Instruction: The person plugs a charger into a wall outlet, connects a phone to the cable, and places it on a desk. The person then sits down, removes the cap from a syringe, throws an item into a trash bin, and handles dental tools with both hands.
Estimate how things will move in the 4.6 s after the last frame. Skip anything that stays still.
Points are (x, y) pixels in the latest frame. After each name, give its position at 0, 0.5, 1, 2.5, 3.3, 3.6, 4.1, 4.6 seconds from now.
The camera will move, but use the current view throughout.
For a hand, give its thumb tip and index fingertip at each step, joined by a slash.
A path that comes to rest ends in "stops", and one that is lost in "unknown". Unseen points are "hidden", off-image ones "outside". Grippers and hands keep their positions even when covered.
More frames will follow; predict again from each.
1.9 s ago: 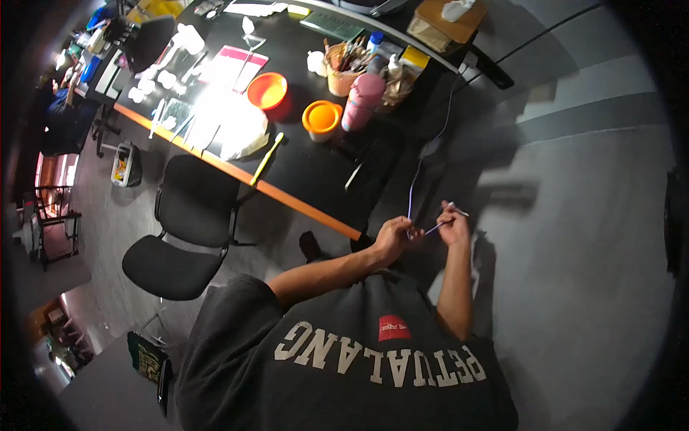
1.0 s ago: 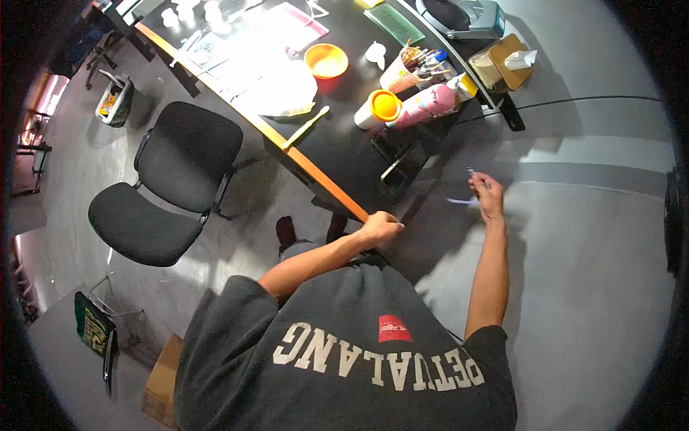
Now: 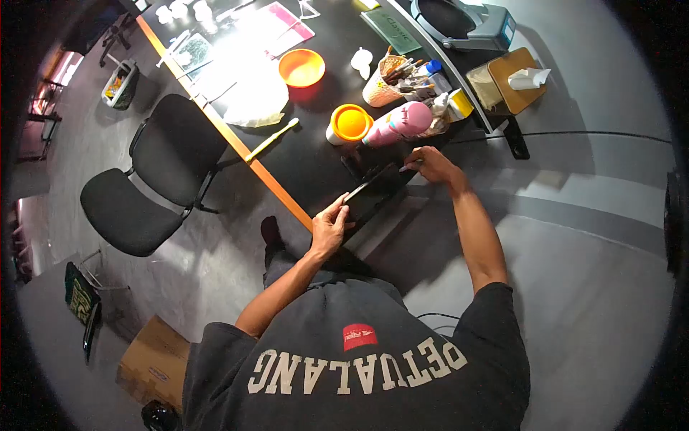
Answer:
black smartphone: (374, 192) (374, 193) (373, 194) (374, 191) (360, 180) stops
black office chair: (162, 170) (162, 170) (162, 170) (162, 170) (162, 170) (154, 167) (144, 168) (105, 145)
left hand: (347, 207)/(348, 193) (347, 207)/(349, 194) (347, 207)/(349, 194) (354, 210)/(352, 195) (109, 252)/(118, 254) (112, 225)/(100, 232) (99, 229)/(90, 231) (129, 113)/(124, 103)
right hand: (407, 167)/(405, 165) (408, 167)/(405, 164) (406, 168)/(403, 165) (408, 165)/(405, 159) (229, 239)/(225, 237) (204, 203)/(200, 201) (217, 163)/(214, 159) (210, 120)/(209, 116)

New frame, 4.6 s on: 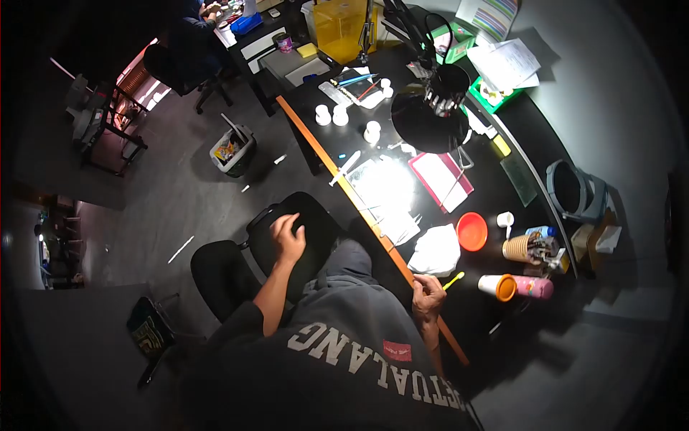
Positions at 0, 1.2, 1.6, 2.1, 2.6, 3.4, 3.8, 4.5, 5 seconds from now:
plastic syringe: (344, 168) (344, 168) (344, 168) (344, 168) (345, 168) (301, 171) (300, 171) (306, 180) (352, 190)
small blue syringe cap: (341, 156) (341, 156) (341, 156) (341, 156) (343, 155) (301, 150) (299, 156) (307, 166) (349, 161)
left hand: (299, 227)/(295, 216) (333, 146)/(330, 146) (319, 153)/(316, 154) (272, 174)/(275, 171) (344, 159)/(346, 149) (296, 146)/(300, 144) (294, 153)/(298, 150) (304, 163)/(310, 161) (314, 168)/(315, 174)
right hand: (418, 280)/(416, 276) (383, 199)/(381, 191) (266, 278)/(275, 281) (301, 265)/(300, 253) (342, 162)/(351, 161) (297, 174)/(302, 166) (296, 175)/(299, 168) (307, 183)/(306, 178) (345, 191)/(357, 183)

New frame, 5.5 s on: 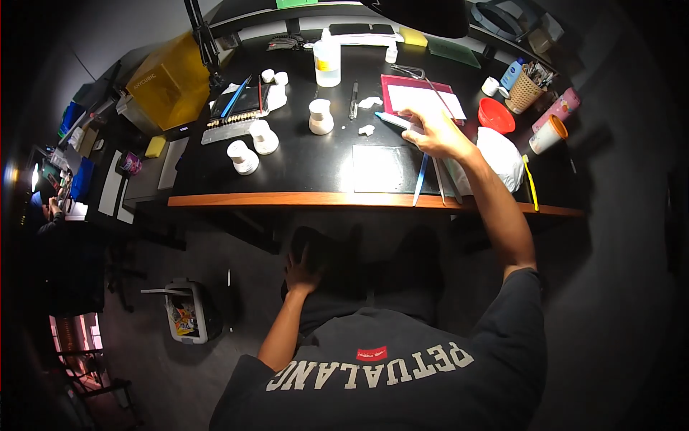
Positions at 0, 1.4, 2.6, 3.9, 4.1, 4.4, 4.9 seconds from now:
blue-handled dental tool: (421, 179) (409, 181) (429, 168) (432, 147) stops
small white tissue wad: (366, 130) (366, 130) (366, 130) (366, 130) (369, 126) (374, 122) (384, 123)
flat metal dental tool: (452, 183) hidden hidden (458, 182) (460, 179) (419, 143) (409, 134)
left hand: (326, 268)/(307, 243) (324, 264)/(307, 239) (325, 264)/(306, 239) (366, 145)/(364, 134) (375, 132)/(372, 124) (380, 123)/(382, 122) (383, 120)/(391, 119)
right hand: (405, 131)/(401, 110) (425, 174)/(419, 169) (432, 167)/(437, 168) (449, 170)/(452, 174) (446, 170)/(451, 173) (425, 146)/(424, 140) (415, 147)/(412, 137)

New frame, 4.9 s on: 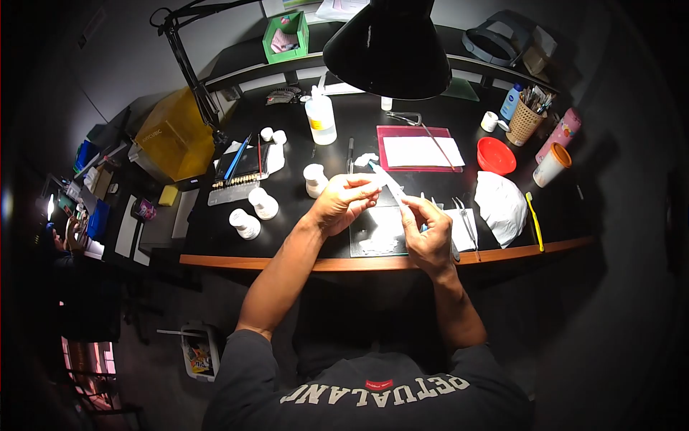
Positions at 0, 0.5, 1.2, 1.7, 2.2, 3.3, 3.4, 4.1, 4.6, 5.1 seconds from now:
small white tissue wad: (378, 183) (378, 184) (384, 196) (380, 191) (377, 185) (376, 179) (375, 177) (367, 164) (370, 173) (395, 200)
flat metal dental tool: (398, 199) (395, 204) (406, 214) (411, 221) (401, 209) (391, 206) (390, 205) (450, 227) (443, 224) (445, 238)
left hand: (373, 186)/(382, 182) (380, 191)/(384, 186) (385, 201)/(385, 200) (383, 195)/(385, 192) (376, 188)/(384, 185) (368, 180)/(376, 177) (367, 179)/(375, 176) (361, 173)/(367, 166) (369, 179)/(374, 174) (386, 201)/(391, 197)
right hand: (405, 212)/(403, 201) (403, 218)/(402, 206) (414, 230)/(414, 217) (423, 232)/(423, 221) (406, 222)/(408, 209) (391, 218)/(395, 201) (390, 218)/(393, 201) (449, 224)/(452, 227) (437, 227)/(442, 228) (400, 210)/(403, 200)

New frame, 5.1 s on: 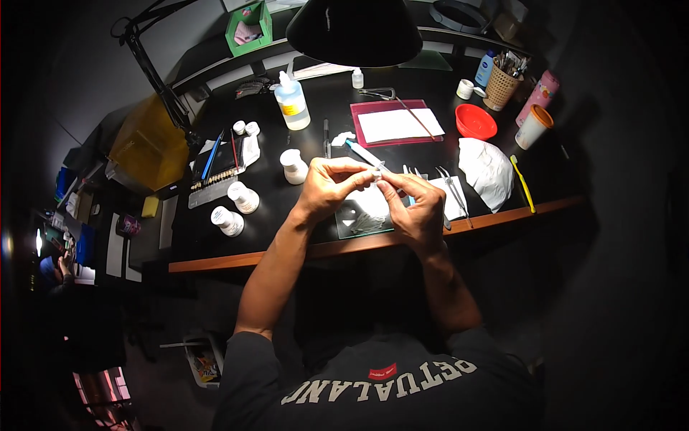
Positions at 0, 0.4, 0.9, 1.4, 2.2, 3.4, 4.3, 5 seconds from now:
small white tissue wad: (377, 175) (338, 184) (226, 322) (222, 371) hidden hidden hidden hidden
left hand: (368, 176)/(373, 172) (332, 190)/(339, 188) (225, 327)/(225, 321) (222, 372)/(222, 371) (248, 363)/(251, 361) (339, 291)/(324, 273) (329, 290)/(323, 273) (330, 288)/(325, 273)
right hand: (384, 184)/(386, 173) (421, 222)/(420, 215) (339, 325)/(331, 323) (299, 345)/(292, 347) (311, 354)/(304, 355) (353, 288)/(351, 285) (344, 293)/(346, 290) (345, 291)/(348, 290)

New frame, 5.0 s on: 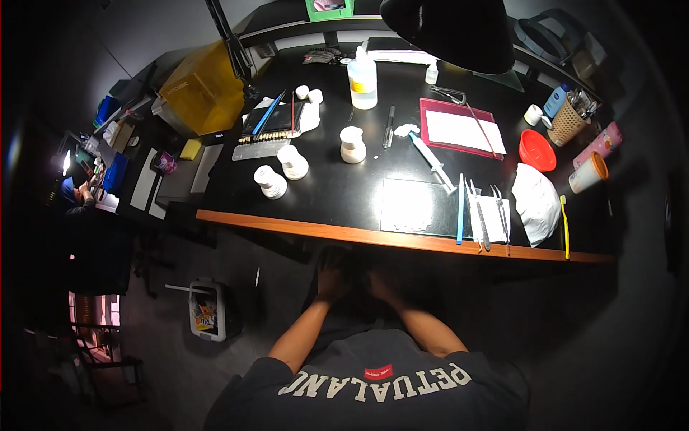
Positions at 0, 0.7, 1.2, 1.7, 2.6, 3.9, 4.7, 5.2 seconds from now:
curved metal tweezers: (503, 217) (503, 217) (503, 217) (503, 217) (500, 210) (478, 163) (433, 143) (432, 146)
left hand: (352, 274)/(352, 257) (350, 274)/(351, 258) (346, 274)/(346, 265) (356, 260)/(339, 225) (362, 264)/(352, 225) (360, 251)/(352, 224) (437, 143)/(441, 116) (435, 146)/(434, 124)
right hand: (366, 280)/(369, 280) (365, 280)/(369, 279) (370, 286)/(368, 281) (395, 274)/(408, 241) (506, 221)/(511, 220) (496, 174)/(494, 175) (457, 145)/(458, 148) (457, 148)/(456, 149)

